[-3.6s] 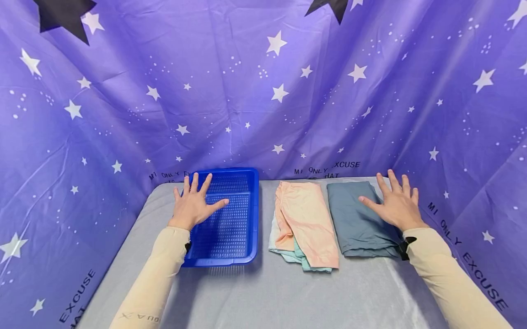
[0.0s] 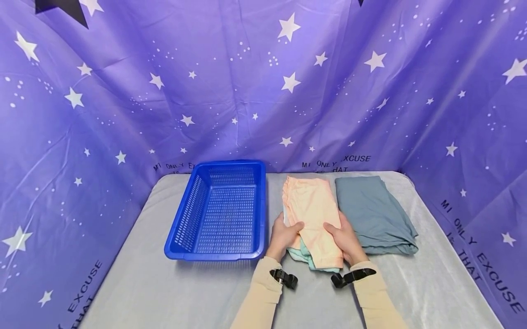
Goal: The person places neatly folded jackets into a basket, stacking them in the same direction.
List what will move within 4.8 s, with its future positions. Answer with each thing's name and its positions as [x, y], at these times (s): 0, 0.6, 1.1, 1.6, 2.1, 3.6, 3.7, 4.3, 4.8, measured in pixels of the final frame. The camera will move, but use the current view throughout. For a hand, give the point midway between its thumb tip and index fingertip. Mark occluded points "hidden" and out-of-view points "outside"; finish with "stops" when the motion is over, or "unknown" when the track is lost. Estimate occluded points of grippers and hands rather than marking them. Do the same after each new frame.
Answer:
folded peach, mint and white clothes stack: [312, 220] [316, 222] [315, 217] [314, 210] [304, 205] [253, 200] [248, 200] [236, 205] [233, 205]
left hand: [302, 217] [304, 216] [304, 210] [301, 199] [289, 191] [236, 184] [233, 184] [220, 188] [218, 189]
right hand: [335, 216] [339, 215] [339, 208] [337, 201] [326, 195] [278, 187] [274, 187] [260, 192] [257, 192]

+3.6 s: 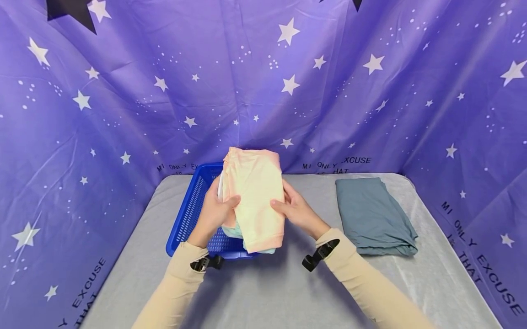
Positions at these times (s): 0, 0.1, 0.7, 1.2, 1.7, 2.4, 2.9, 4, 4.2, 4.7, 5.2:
folded peach, mint and white clothes stack: [253, 199] [248, 199] [236, 204] [234, 204] [233, 204] [231, 204] [232, 209] [233, 214] stops
left hand: [236, 184] [233, 184] [221, 188] [219, 189] [219, 189] [218, 190] [223, 193] [229, 214] [228, 216] [227, 216] [221, 195]
right hand: [277, 187] [273, 187] [260, 192] [257, 192] [256, 192] [253, 195] [250, 203] [243, 231] [245, 244] [248, 248] [262, 227]

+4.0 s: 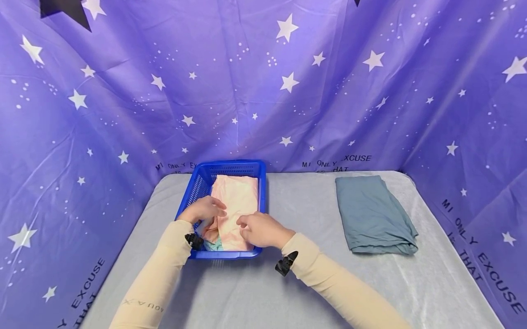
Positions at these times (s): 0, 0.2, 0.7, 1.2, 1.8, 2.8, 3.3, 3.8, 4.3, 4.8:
folded gray-blue jacket: [374, 215] [374, 215] [374, 215] [374, 215] [374, 215] [374, 215] [372, 214] [371, 214] [370, 213] [363, 215]
left hand: [228, 213] [227, 215] [226, 215] [219, 195] [257, 193] [341, 219] [352, 216] stops
right hand: [242, 231] [244, 244] [247, 247] [261, 227] [327, 208] [409, 211] [405, 213] [402, 213] [400, 212] [389, 217]

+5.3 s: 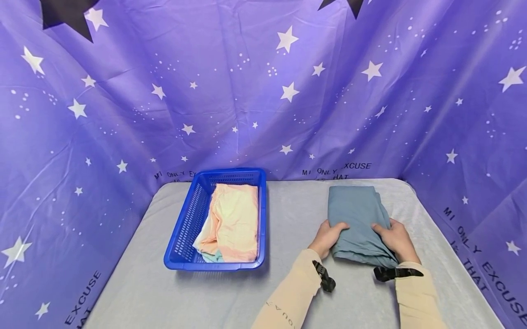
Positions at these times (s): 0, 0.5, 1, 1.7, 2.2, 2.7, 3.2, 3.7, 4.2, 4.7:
folded gray-blue jacket: [360, 225] [358, 225] [356, 224] [341, 223] [332, 219] [322, 216] [313, 214] [306, 211] [292, 208] [275, 207]
left hand: [351, 222] [344, 218] [343, 218] [330, 219] [317, 213] [306, 210] [297, 208] [289, 204] [274, 202] [256, 202]
right hand: [384, 221] [379, 220] [379, 218] [366, 216] [356, 216] [347, 214] [339, 211] [332, 208] [320, 206] [304, 206]

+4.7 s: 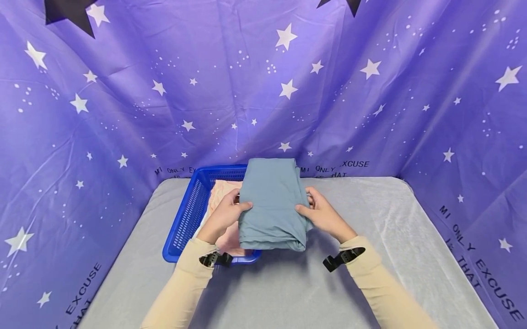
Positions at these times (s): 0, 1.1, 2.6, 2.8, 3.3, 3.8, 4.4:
folded gray-blue jacket: [273, 203] [242, 205] [227, 213] stops
left hand: [254, 198] [223, 198] [211, 206] [216, 206] [227, 207] [228, 203] [226, 199]
right hand: [301, 202] [268, 204] [253, 217] [253, 219] [251, 220] [252, 226] [249, 231]

